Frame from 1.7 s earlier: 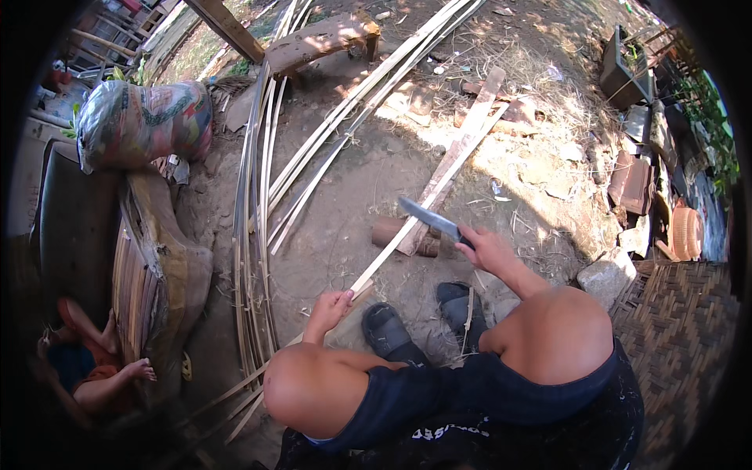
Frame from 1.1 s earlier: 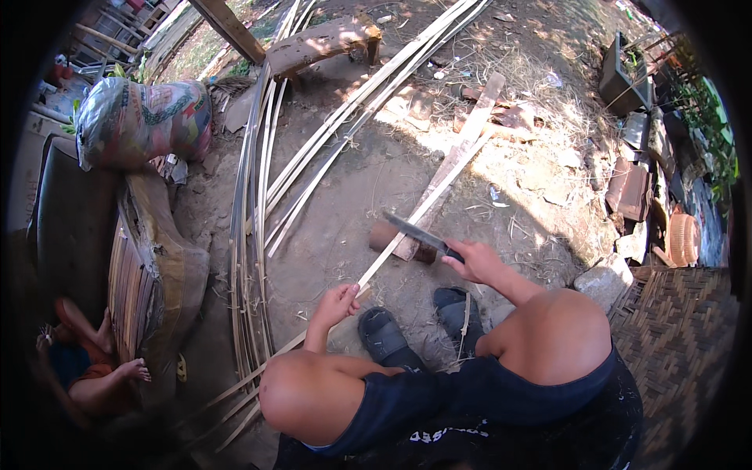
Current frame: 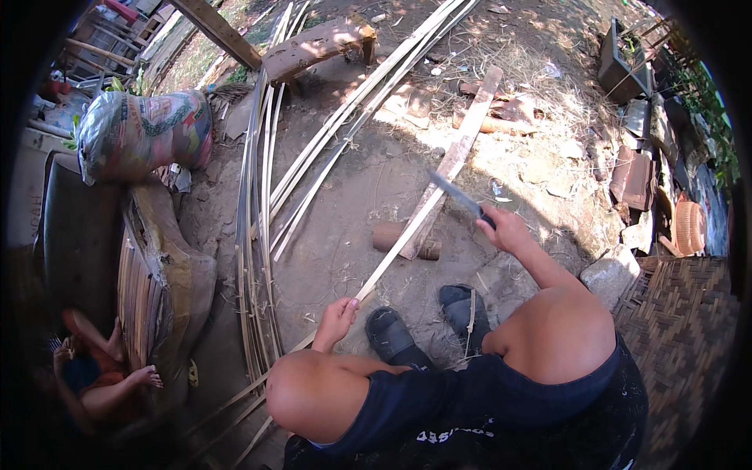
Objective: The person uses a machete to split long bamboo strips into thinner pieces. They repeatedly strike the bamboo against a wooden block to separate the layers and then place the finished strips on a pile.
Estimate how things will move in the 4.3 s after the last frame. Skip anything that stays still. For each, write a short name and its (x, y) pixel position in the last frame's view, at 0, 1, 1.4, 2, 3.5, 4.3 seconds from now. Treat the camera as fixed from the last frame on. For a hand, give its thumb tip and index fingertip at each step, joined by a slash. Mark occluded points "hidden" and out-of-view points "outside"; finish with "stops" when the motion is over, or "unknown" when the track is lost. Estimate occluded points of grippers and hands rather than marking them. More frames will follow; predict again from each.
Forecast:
machete with black-wrapped handle: (466, 202) (521, 168) (490, 171) (436, 242) (447, 221) (415, 272)
left hand: (357, 305)/(359, 313) (348, 305)/(350, 312) (361, 292)/(362, 303) (349, 303)/(350, 311) (389, 273)/(383, 281) (386, 266)/(377, 271)
right hand: (481, 223)/(485, 209) (521, 180)/(526, 176) (500, 193)/(505, 184) (466, 241)/(468, 225) (465, 249)/(465, 232) (439, 287)/(439, 268)

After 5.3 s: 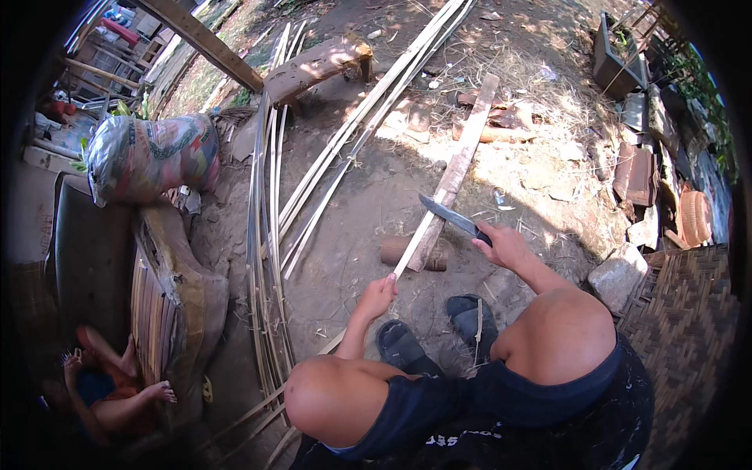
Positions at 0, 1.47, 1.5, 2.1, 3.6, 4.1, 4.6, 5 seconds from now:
machete with black-wrapped handle: (458, 221) (463, 216) (470, 206) (485, 209) stops
long pale bamboo strip: (390, 282) (386, 287) (386, 286) (385, 257) (270, 358) (287, 355) hidden hidden
bundle of long bamboo strips: (259, 414) (259, 414) (259, 414) (259, 414) (259, 414) (259, 414) (275, 430) (276, 446)
left hand: (393, 276)/(394, 295) (386, 277)/(391, 298) (385, 276)/(391, 298) (377, 259)/(387, 256) (243, 433)/(250, 418) (317, 352)/(339, 357) (308, 326)/(311, 333) (308, 336)/(315, 339)
right hand: (473, 252)/(475, 236) (480, 236)/(485, 222) (484, 228)/(489, 215) (401, 223)/(388, 228) (436, 191)/(429, 201) (423, 224)/(422, 226) (328, 193)/(329, 189) (335, 315)/(332, 291)

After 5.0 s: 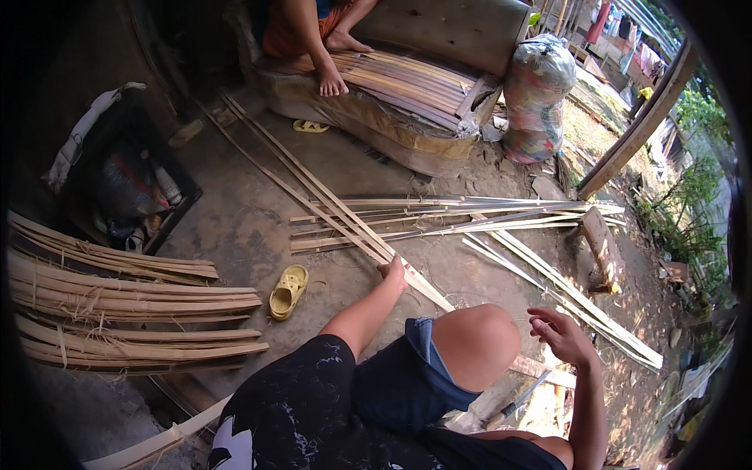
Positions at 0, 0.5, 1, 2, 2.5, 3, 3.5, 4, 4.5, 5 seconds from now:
bundle of long bamboo strips: (388, 255) (422, 257) (430, 242) (409, 256) (411, 257) (468, 283) stops
left hand: (400, 254)/(392, 259) (418, 258)/(420, 262) (443, 240)/(449, 246) (345, 228)/(364, 227) (383, 223)/(396, 219) (471, 295)/(476, 303) (417, 229)/(419, 238) (411, 236)/(409, 227) (423, 223)/(421, 216) (446, 242)/(438, 237)
right hand: (535, 322)/(532, 312) (543, 331)/(548, 318) (510, 312)/(518, 280) (559, 370)/(574, 363) (557, 381)/(575, 359) (541, 336)/(549, 336) (573, 362)/(576, 366) (569, 364)/(574, 366) stops

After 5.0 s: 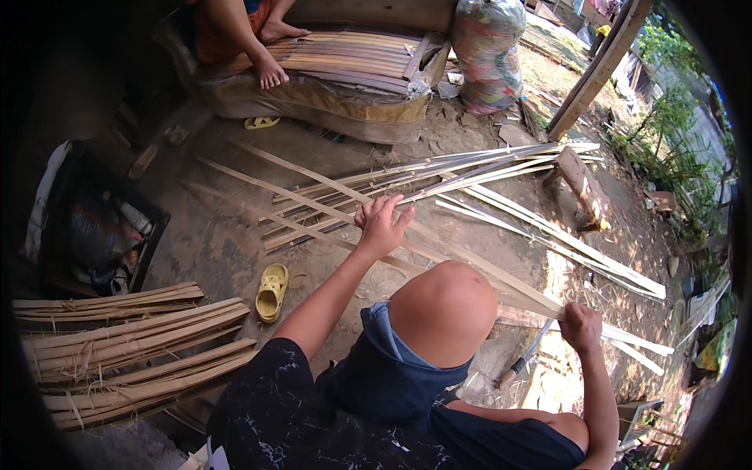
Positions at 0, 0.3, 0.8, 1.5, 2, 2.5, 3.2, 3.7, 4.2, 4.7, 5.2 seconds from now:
bundle of long bamboo strips: (435, 248) (428, 246) (489, 262) (514, 231) (526, 241) (542, 251) (635, 204) (657, 215) (645, 217) (628, 196) (623, 188)
left hand: (409, 210)/(401, 206) (375, 195)/(377, 200) (393, 237)/(400, 216) (458, 217)/(450, 203) (471, 259)/(455, 231) (485, 261)/(479, 221) (571, 195)/(557, 181) (539, 246)/(559, 165) (589, 225)/(564, 229) (585, 211)/(567, 225) (535, 211)/(518, 214)
right hand: (564, 314)/(570, 317) (559, 316)/(566, 316) (590, 304)/(598, 303) (544, 272)/(573, 227) (559, 265)/(552, 246) (567, 268)/(578, 269) (603, 213)/(602, 182) unknown

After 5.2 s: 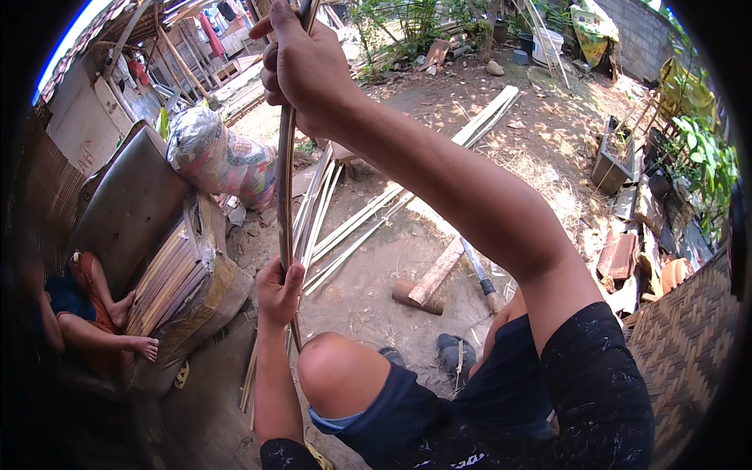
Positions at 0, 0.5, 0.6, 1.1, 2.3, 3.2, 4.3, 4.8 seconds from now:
bundle of long bamboo strips: (286, 188) (351, 209) (365, 237) (381, 252) (385, 274) (399, 246) (392, 236) (381, 243)
left hand: (297, 263)/(301, 271) (310, 278)/(320, 302) (331, 287)/(333, 310) (346, 307)/(355, 321) (366, 304)/(370, 316) (359, 300)/(361, 311) (347, 291)/(349, 303) (340, 295)/(341, 308)
right hand: (279, 10)/(258, 41) (380, 137)/(359, 149) (391, 180)/(377, 190) (396, 216)/(392, 222) (390, 252)/(381, 264) (547, 169)/(550, 162) (535, 268)/(536, 268) (539, 245)/(541, 243)

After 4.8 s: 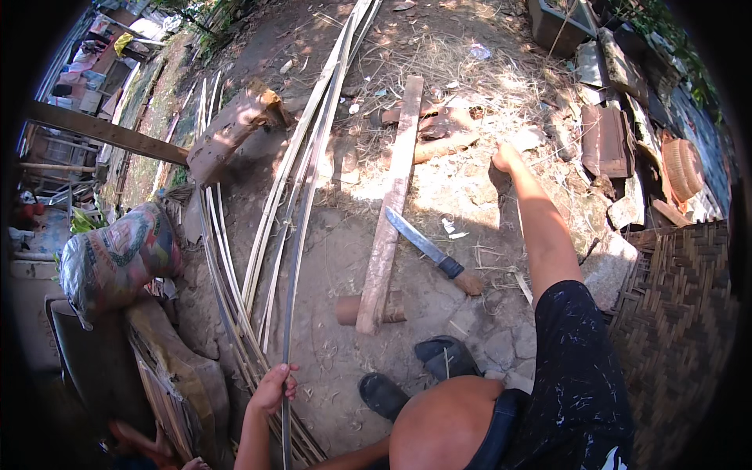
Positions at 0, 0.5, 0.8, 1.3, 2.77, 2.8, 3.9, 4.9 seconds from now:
bundle of long bamboo strips: (294, 270) (291, 270) (288, 271) (280, 279) (288, 318) (285, 321) (306, 367) (296, 361)
thin bamboo tying sliver: hidden (489, 262) (511, 264) (473, 285) (432, 211) (386, 248) (314, 370) (315, 366)
left hand: (286, 365)/(296, 370) (285, 360)/(296, 365) (282, 361)/(292, 365) (277, 362)/(288, 366) (291, 361)/(301, 364) (291, 363)/(300, 366) (313, 381)/(320, 380) (297, 373)/(306, 374)
right hand: (496, 155)/(496, 149) (503, 252)/(494, 253) (518, 272)/(518, 266) (487, 287)/(482, 287) (405, 206)/(425, 220) (363, 213)/(395, 226) (311, 387)/(314, 369) (341, 300)/(340, 294)

